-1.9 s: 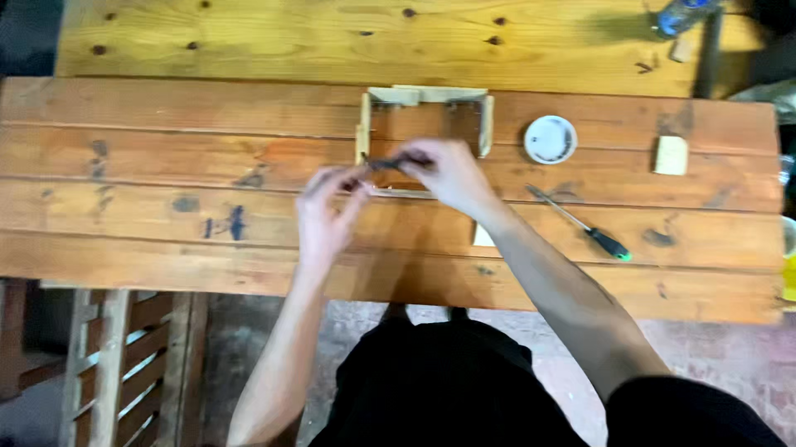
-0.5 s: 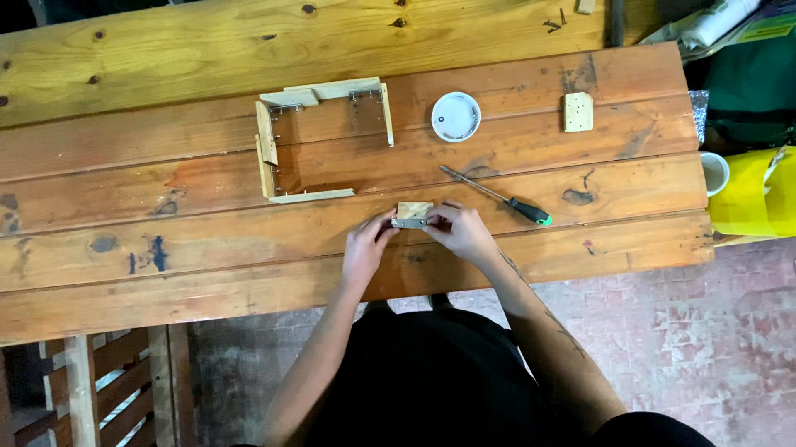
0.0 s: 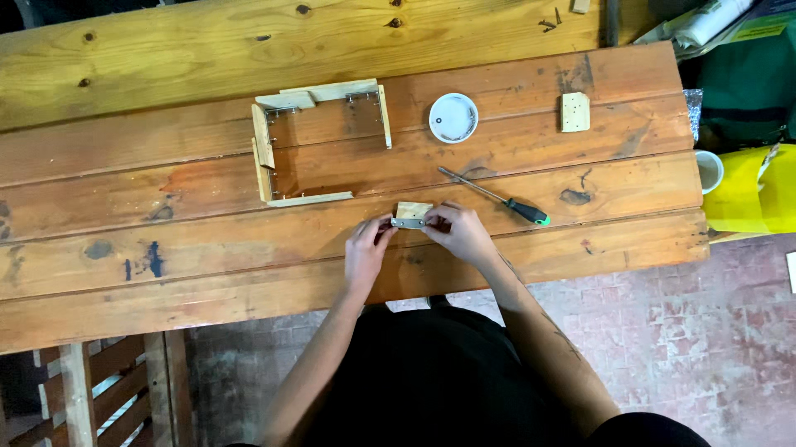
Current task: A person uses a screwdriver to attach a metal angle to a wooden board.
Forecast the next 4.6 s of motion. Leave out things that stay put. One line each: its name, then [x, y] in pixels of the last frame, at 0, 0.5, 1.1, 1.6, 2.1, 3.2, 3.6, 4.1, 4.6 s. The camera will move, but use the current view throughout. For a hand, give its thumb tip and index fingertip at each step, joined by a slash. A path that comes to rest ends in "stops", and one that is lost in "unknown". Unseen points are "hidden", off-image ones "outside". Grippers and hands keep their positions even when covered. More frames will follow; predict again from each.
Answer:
metal angle bracket: [407, 223] [403, 221] [400, 219] [398, 219] [397, 220] [398, 220] [398, 205] stops
left hand: [397, 230]/[393, 218] [395, 226]/[387, 222] [411, 240]/[406, 225] [409, 236]/[407, 227] [406, 235]/[405, 227] [404, 233]/[402, 231] [402, 232]/[401, 216] [400, 229]/[401, 221] [400, 229]/[400, 223]
right hand: [427, 232]/[426, 224] [420, 233]/[421, 225] [416, 233]/[420, 224] [456, 160]/[455, 158] [475, 121]/[471, 123] [416, 222]/[418, 216] [405, 225]/[410, 222] [405, 224]/[411, 222] [512, 224]/[521, 207]

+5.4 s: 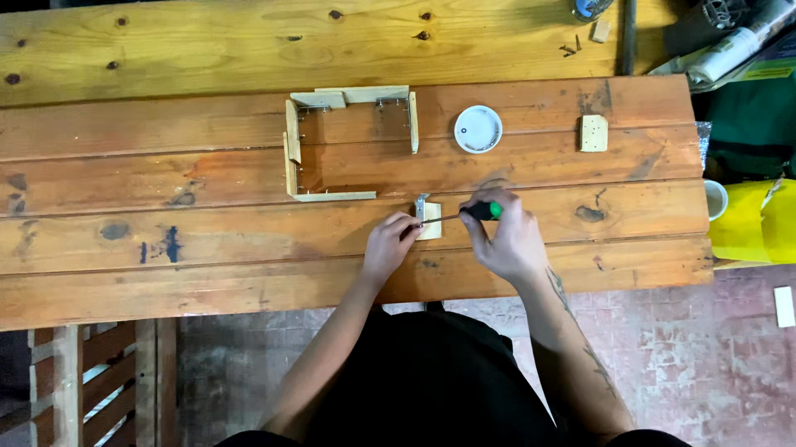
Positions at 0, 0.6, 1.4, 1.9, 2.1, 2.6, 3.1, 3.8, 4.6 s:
screwdriver with black and green handle: [460, 216] [449, 220] [434, 217] [433, 223] [431, 221] [420, 225] hidden hidden hidden
right hand: [465, 211]/[487, 198] [456, 216]/[470, 202] [428, 220]/[440, 208] [448, 227]/[447, 221] [423, 229]/[447, 219] [449, 230]/[442, 232] [449, 219]/[450, 225] [434, 223]/[440, 238] [452, 223]/[444, 232]

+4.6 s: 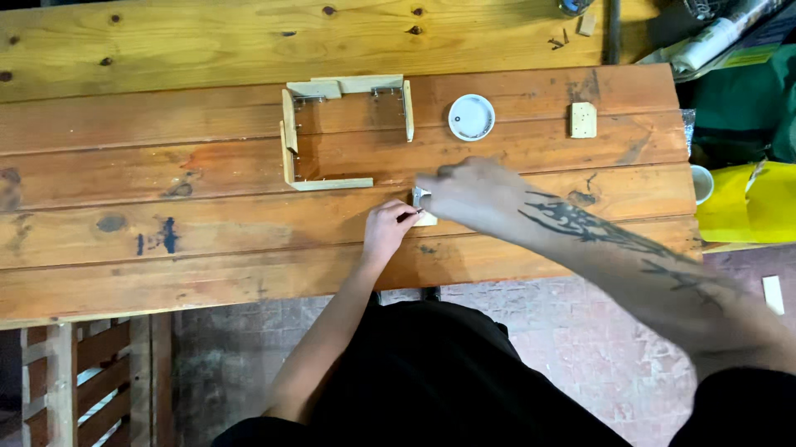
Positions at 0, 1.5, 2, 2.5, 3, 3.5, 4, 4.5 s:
metal angle bracket: [417, 197] [418, 197] [418, 183] stops
small wooden board: [425, 217] [425, 214] [422, 207] [423, 207] [424, 206] [426, 202] [424, 193] [425, 204]
left hand: [418, 216]/[416, 213] [421, 214]/[417, 213] [417, 205]/[416, 202] stops
right hand: [452, 200]/[444, 209] [454, 195]/[451, 203] [445, 185]/[445, 201] [442, 175]/[444, 188] [445, 170]/[444, 193] [445, 179]/[447, 194] [458, 173]/[462, 181] [462, 154]/[459, 172]

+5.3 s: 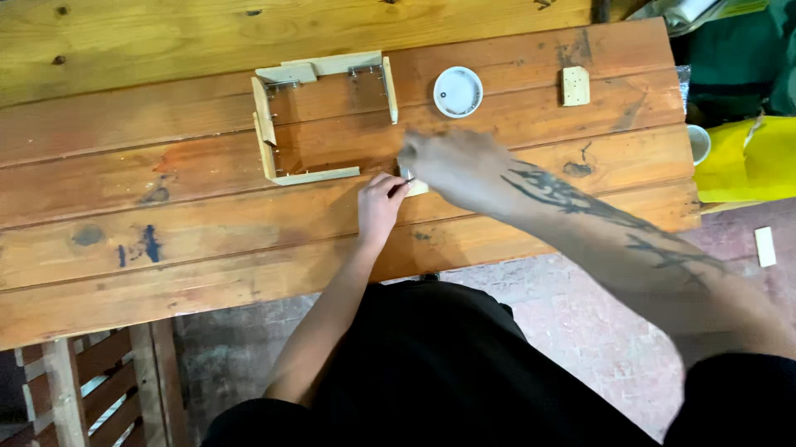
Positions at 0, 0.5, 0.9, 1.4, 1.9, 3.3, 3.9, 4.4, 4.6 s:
right hand: [438, 179]/[437, 168] [431, 163]/[436, 180] [416, 164]/[426, 184] [432, 166]/[439, 164] [437, 159]/[436, 169] [433, 162]/[438, 173] [477, 161]/[482, 167] [499, 195]/[503, 198] [502, 202]/[508, 204]

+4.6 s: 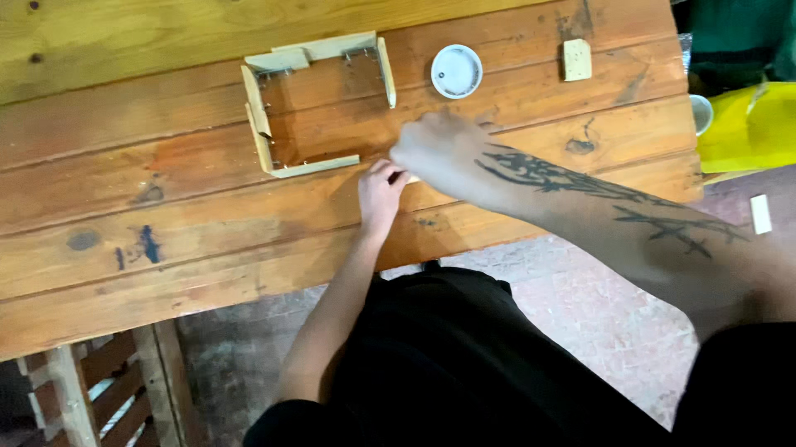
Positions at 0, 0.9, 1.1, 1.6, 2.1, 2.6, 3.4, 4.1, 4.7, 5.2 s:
small wooden board: [412, 179] [416, 174] [413, 170] [412, 159] [418, 157] [415, 154] [411, 151] [413, 160] stops
left hand: [411, 175]/[406, 172] [409, 171]/[403, 172] [412, 171]/[405, 170] [410, 166]/[403, 164] [419, 173]/[386, 129] [423, 179]/[401, 123] [415, 175]/[393, 121] [415, 178]/[397, 123] stops
right hand: [502, 185]/[508, 187] [412, 155]/[416, 151] [410, 152]/[415, 146] [493, 157]/[499, 151] [505, 164]/[509, 152] [479, 74]/[478, 68] [457, 53]/[459, 54] [404, 143]/[402, 140] stops

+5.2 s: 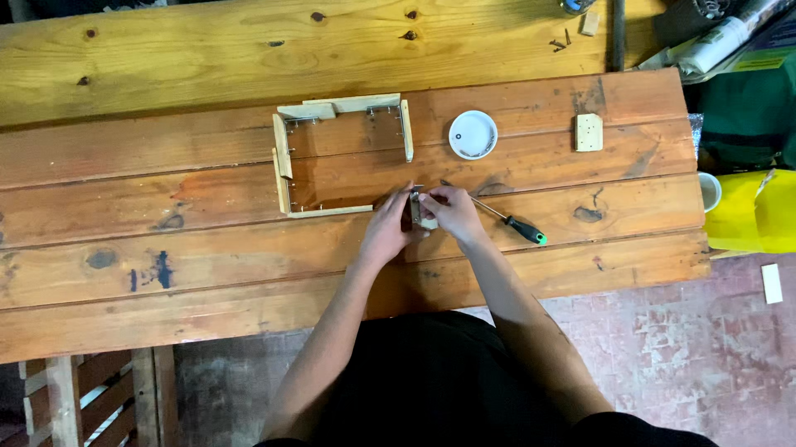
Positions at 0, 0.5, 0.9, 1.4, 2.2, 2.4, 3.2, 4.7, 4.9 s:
screwdriver with black and green handle: [498, 215] [498, 215] [498, 215] [498, 215] [514, 232] [514, 224] [454, 197] [441, 186] [440, 183]
left hand: [422, 236]/[414, 185] [425, 238]/[415, 189] [407, 219]/[409, 196] [414, 204]/[418, 195] stops
right hand: [422, 196]/[420, 200] [420, 199]/[421, 197] [418, 200]/[419, 198] [418, 199]/[421, 198] [516, 244]/[519, 223] [517, 234]/[527, 207] [454, 199]/[466, 186] [432, 193]/[449, 176] [434, 193]/[456, 169]

